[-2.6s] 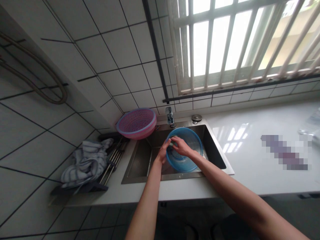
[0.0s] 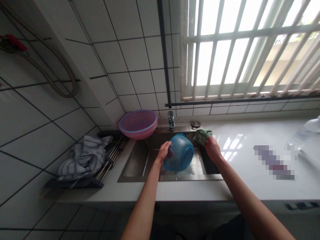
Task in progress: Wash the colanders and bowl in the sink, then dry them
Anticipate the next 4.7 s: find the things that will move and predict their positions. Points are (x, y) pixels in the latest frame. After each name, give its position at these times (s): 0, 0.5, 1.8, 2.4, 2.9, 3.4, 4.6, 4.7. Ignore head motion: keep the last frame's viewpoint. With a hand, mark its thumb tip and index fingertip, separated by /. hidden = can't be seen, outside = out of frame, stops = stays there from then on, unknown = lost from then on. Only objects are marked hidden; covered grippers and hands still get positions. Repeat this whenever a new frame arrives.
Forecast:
translucent blue colander: (178, 153) (176, 155) (176, 157) (176, 150) (172, 145) (180, 152) (174, 142) (175, 142)
green dishcloth: (202, 137) (199, 133) (174, 142) (179, 136) (188, 153) (182, 135) (175, 161) (170, 160)
left hand: (172, 142)/(172, 146) (172, 141)/(171, 147) (168, 138)/(168, 147) (164, 137)/(164, 146) (154, 137)/(160, 144) (168, 138)/(167, 148) (156, 138)/(163, 144) (158, 137)/(163, 146)
right hand: (207, 134)/(203, 135) (198, 136)/(197, 139) (174, 149)/(174, 149) (177, 142)/(177, 143) (189, 141)/(183, 148) (182, 141)/(179, 142) (178, 155)/(176, 150) (174, 156)/(171, 151)

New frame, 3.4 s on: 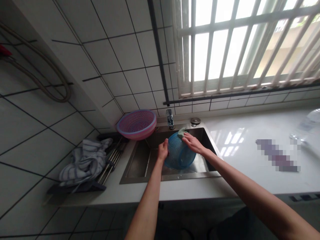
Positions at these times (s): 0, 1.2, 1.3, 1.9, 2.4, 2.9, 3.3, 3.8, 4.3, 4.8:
translucent blue colander: (180, 151) (174, 141) (175, 141) (177, 148) (172, 147) (175, 149) (174, 153) (128, 111) (135, 122) (135, 123)
green dishcloth: (182, 133) (176, 161) (171, 160) (185, 136) (181, 136) (178, 136) (194, 143) (193, 152) (191, 161) (180, 122)
left hand: (167, 138)/(167, 148) (155, 138)/(163, 144) (157, 137)/(163, 145) (158, 140)/(164, 144) (154, 141)/(160, 146) (160, 139)/(165, 146) (170, 143)/(162, 154) (140, 115)/(134, 122) (138, 134)/(137, 130) (118, 158)/(118, 152)
right hand: (182, 140)/(179, 141) (178, 154)/(177, 149) (175, 155)/(172, 150) (180, 144)/(177, 143) (181, 145)/(178, 143) (179, 141)/(177, 140) (193, 136)/(194, 139) unknown

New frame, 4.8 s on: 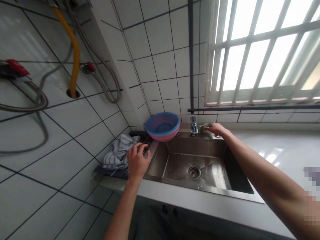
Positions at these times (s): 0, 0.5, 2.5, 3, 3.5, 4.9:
translucent blue colander: (162, 124) (162, 124) (186, 147) (207, 163) (205, 151) hidden
striped white and grey towel: (119, 152) (116, 135) (239, 133) (209, 147) hidden (198, 146)
left hand: (148, 151)/(148, 146) (111, 133)/(108, 129) (175, 155)/(173, 144) (192, 150)/(197, 150) (190, 140)/(191, 140) unknown
right hand: (203, 128)/(209, 129) (197, 161)/(195, 162) (224, 139)/(224, 133) (203, 153)/(202, 144) unknown

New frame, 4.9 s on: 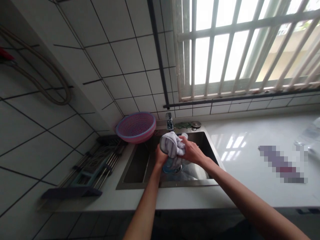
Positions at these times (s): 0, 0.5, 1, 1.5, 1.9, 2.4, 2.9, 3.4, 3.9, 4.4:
translucent blue colander: hidden (174, 156) (173, 161) (172, 166) (178, 163) (181, 161) (179, 157) (179, 159) (180, 161) (178, 154)
striped white and grey towel: (173, 146) (186, 149) (175, 152) (176, 155) (178, 146) (183, 145) (186, 145) (180, 146) (185, 146) (187, 144)
right hand: (180, 152)/(177, 139) (190, 143)/(185, 136) (182, 144)/(180, 129) (180, 160)/(170, 144) (185, 149)/(180, 144) (188, 148)/(188, 141) (189, 144)/(192, 139) (185, 149)/(183, 142) (187, 148)/(186, 143) (191, 143)/(193, 141)

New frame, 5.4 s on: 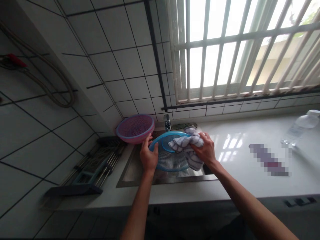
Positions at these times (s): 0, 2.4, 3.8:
translucent blue colander: (172, 152) (164, 150) (156, 139)
striped white and grey towel: (190, 146) (185, 132) (180, 161)
left hand: (156, 143)/(152, 138) (134, 152)/(143, 150) (131, 148)/(141, 142)
right hand: (192, 143)/(195, 137) (182, 124)/(183, 127) (186, 163)/(181, 161)

